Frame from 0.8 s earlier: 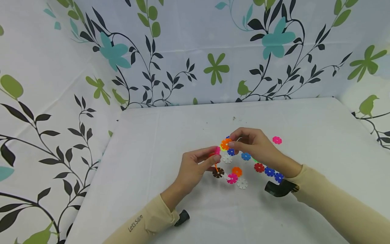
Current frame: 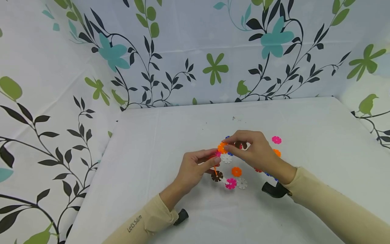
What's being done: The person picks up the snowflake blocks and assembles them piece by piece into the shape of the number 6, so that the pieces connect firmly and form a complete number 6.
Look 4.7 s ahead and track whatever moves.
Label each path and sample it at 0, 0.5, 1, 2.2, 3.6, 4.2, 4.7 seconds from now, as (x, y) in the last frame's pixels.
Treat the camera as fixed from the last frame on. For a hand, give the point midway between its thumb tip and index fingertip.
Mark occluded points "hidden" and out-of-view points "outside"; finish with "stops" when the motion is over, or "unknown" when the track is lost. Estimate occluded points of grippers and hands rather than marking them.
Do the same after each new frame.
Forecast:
multicolored snowflake block chain: (216, 171) (215, 172) (214, 179) (211, 178) (216, 177) stops
orange snowflake block: (222, 148) (219, 148) (221, 156) (209, 153) (212, 153) stops
green snowflake block: (257, 158) (257, 158) (257, 158) (257, 158) (257, 157) (255, 157) (242, 154)
left hand: (216, 155) (216, 154) (216, 157) (206, 154) (211, 153) stops
right hand: (221, 146) (218, 147) (219, 148) (269, 142) (253, 158) (252, 158) (239, 154)

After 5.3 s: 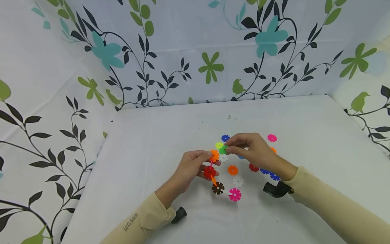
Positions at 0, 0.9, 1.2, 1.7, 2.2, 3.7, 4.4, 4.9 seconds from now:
multicolored snowflake block chain: (214, 181) (213, 182) (214, 183) (216, 183) (218, 179) (216, 166) (213, 171) (212, 180)
orange snowflake block: (214, 156) (218, 157) (218, 158) (215, 159) (214, 158) (207, 151) (204, 152) (208, 158)
green snowflake block: (223, 149) (223, 151) (223, 151) (221, 154) (218, 151) (207, 143) (203, 144) (211, 152)
left hand: (211, 156) (216, 155) (216, 155) (215, 153) (213, 153) (203, 145) (201, 146) (205, 155)
right hand: (222, 149) (223, 151) (222, 152) (221, 154) (224, 144) (266, 145) (266, 151) (260, 151)

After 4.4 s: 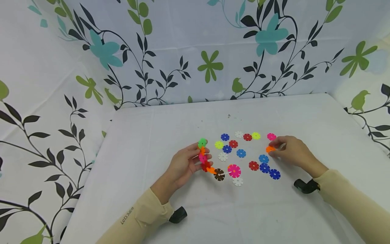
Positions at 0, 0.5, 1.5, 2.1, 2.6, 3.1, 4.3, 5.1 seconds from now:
multicolored snowflake block chain: (212, 171) (212, 179) (212, 182) (211, 183) (212, 182) (212, 182) (217, 181) (220, 177)
orange snowflake block: (203, 151) (207, 157) (210, 161) (210, 161) (210, 160) (209, 161) (202, 164) (203, 161)
green snowflake block: (202, 143) (210, 152) (219, 158) (219, 158) (220, 158) (219, 159) (204, 157) (203, 154)
orange snowflake block: (271, 150) (265, 152) (231, 151) (227, 153) (227, 153) (223, 155) (207, 149) (205, 146)
left hand: (200, 145) (205, 154) (215, 158) (215, 158) (216, 158) (216, 158) (203, 151) (202, 147)
right hand: (266, 150) (260, 150) (229, 149) (227, 151) (227, 153) (223, 155) (259, 133) (250, 158)

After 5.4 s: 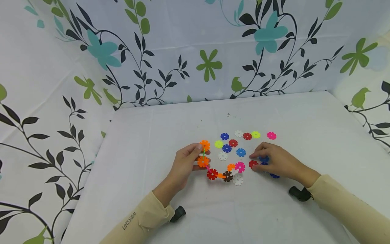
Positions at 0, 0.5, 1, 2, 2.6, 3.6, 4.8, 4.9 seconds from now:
multicolored snowflake block chain: (220, 176) (220, 177) (220, 179) (220, 190) (224, 194) (222, 199) (220, 200) (227, 199)
orange snowflake block: (203, 162) (203, 162) (204, 164) (207, 168) (211, 171) (211, 173) stops
green snowflake block: (204, 154) (204, 154) (204, 156) (209, 159) (214, 162) (215, 164) stops
orange snowflake block: (205, 146) (205, 146) (206, 147) (212, 151) (217, 155) (220, 158) stops
red snowflake block: (254, 165) (253, 164) (254, 164) (240, 154) (230, 154) (227, 154) stops
left hand: (202, 147) (202, 148) (202, 149) (209, 152) (214, 156) (217, 157) stops
right hand: (247, 164) (249, 166) (250, 164) (238, 152) (230, 152) (227, 155) stops

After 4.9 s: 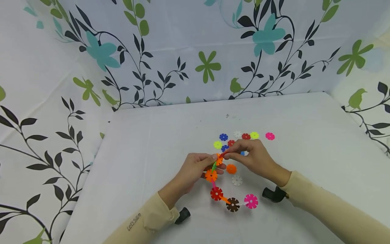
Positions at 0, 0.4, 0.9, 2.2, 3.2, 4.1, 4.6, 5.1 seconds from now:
multicolored snowflake block chain: (225, 200) (220, 198) (208, 190) stops
orange snowflake block: (211, 176) (208, 178) (193, 173) (191, 172) (194, 175) (196, 172) stops
green snowflake block: (215, 166) (211, 170) (195, 166) (191, 165) (196, 170) (198, 170) stops
orange snowflake block: (219, 160) (215, 164) (198, 160) (194, 159) (198, 160) (201, 157) stops
red snowflake block: (223, 155) (219, 158) (202, 154) (198, 152) (206, 156) (210, 155) stops
light blue snowflake block: hidden hidden (262, 159) (263, 158) (257, 157) (222, 154) (220, 150) (219, 150)
left hand: (216, 158) (214, 158) (197, 153) (194, 151) (200, 156) (204, 156) stops
right hand: (223, 156) (221, 154) (252, 133) (260, 153) (255, 155) (222, 152) (219, 148) (219, 150)

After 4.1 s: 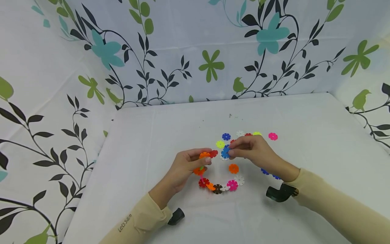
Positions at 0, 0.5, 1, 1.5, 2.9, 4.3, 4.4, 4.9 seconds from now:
multicolored snowflake block chain: (211, 187) (211, 186) (211, 186) (211, 186) (214, 192) (217, 190) (217, 190) (220, 192)
orange snowflake block: (199, 170) (200, 170) (200, 170) (200, 170) (196, 178) (197, 179) (198, 179) (200, 181)
orange snowflake block: (205, 156) (206, 156) (207, 155) (206, 156) (198, 164) stops
red snowflake block: (213, 154) (215, 154) (214, 153) (215, 154) (202, 157) hidden hidden hidden
light blue snowflake block: (225, 153) (224, 148) (222, 148) (221, 151) (207, 151) stops
right hand: (226, 151) (223, 147) (223, 149) (222, 153) (266, 135) (261, 169) (261, 170) (255, 167)

